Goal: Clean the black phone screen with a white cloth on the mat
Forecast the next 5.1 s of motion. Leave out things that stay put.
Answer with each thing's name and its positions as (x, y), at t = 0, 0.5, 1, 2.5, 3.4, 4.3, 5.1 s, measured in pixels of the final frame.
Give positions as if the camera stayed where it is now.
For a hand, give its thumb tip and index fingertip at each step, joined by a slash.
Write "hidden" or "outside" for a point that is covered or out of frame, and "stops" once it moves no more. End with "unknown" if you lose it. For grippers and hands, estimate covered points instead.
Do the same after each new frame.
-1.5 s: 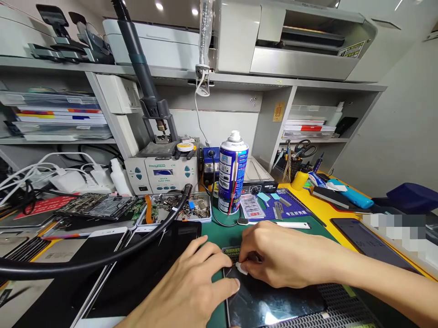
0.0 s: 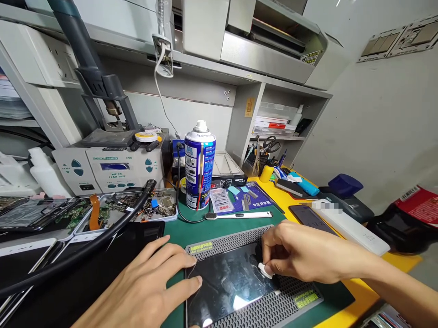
small white cloth: (265, 271) (274, 285) (276, 289) hidden (267, 266) (274, 278) (259, 246)
left hand: (184, 295)/(204, 281) (185, 298)/(204, 281) (183, 301)/(203, 283) (195, 298)/(204, 283) (195, 299)/(204, 283) (188, 296)/(202, 283) (188, 296)/(200, 283)
right hand: (277, 268)/(273, 274) (285, 285)/(278, 287) (287, 287)/(284, 293) unknown

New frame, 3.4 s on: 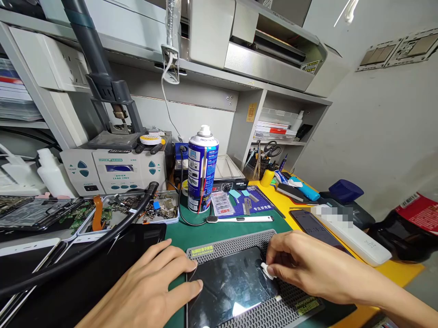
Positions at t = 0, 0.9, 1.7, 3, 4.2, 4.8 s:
small white cloth: (268, 271) (275, 283) (259, 250) (212, 270) (185, 320) (190, 288)
left hand: (196, 303)/(205, 286) (189, 299)/(203, 286) (189, 300)/(201, 287) outside/(202, 263) outside/(200, 270) outside/(196, 278)
right hand: (272, 267)/(272, 271) (282, 279)/(279, 282) (262, 247)/(263, 253) (218, 265)/(223, 268) (197, 314)/outside (200, 281)/(189, 299)

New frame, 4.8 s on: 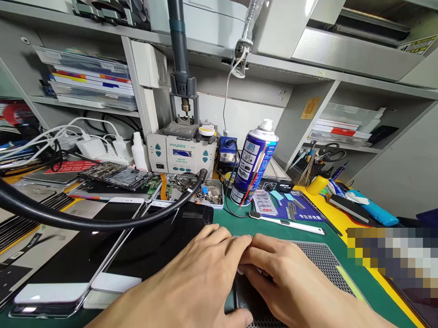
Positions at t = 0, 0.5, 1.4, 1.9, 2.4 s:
small white cloth: (240, 271) (242, 279) (245, 277) (244, 275) (246, 292)
right hand: (250, 268)/(240, 280) (263, 296)/(239, 292) (265, 295)/(241, 290) (265, 295)/(243, 287) (263, 303)/(245, 306)

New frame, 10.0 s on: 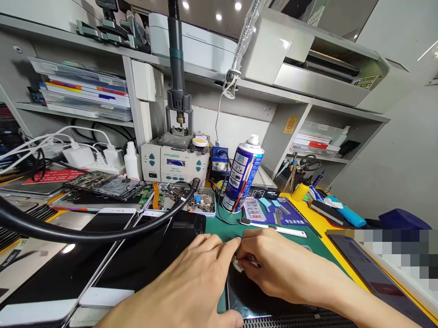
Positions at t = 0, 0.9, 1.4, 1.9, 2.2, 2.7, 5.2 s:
small white cloth: (237, 265) (230, 277) (231, 304) (239, 306) (248, 308) (274, 307) (303, 279)
left hand: (235, 318)/(239, 242) (237, 320)/(239, 247) (230, 311)/(241, 262) (232, 307)/(241, 273) (234, 311)/(245, 261) (230, 318)/(242, 270) unknown
right hand: (249, 261)/(248, 273) (239, 275)/(223, 283) (247, 311)/outside (258, 314)/(266, 325) (265, 311)/(276, 321) (290, 305)/(297, 313) (316, 282)/(313, 285)

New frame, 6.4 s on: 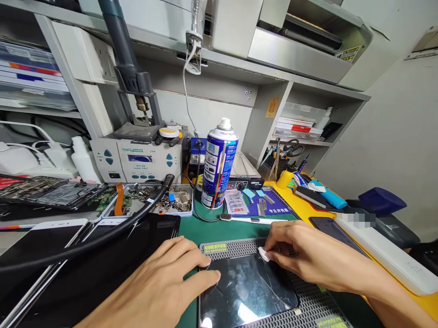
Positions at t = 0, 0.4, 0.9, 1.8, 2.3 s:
small white cloth: (264, 254) (251, 258) (224, 269) (210, 270) (212, 271)
left hand: outside/(219, 285) outside/(218, 262) outside/(219, 255) outside/(211, 251) outside/(211, 257)
right hand: (276, 254)/(268, 257) (263, 257)/(258, 264) (235, 264)/(241, 280) (220, 269)/(223, 283) (222, 268)/(224, 281)

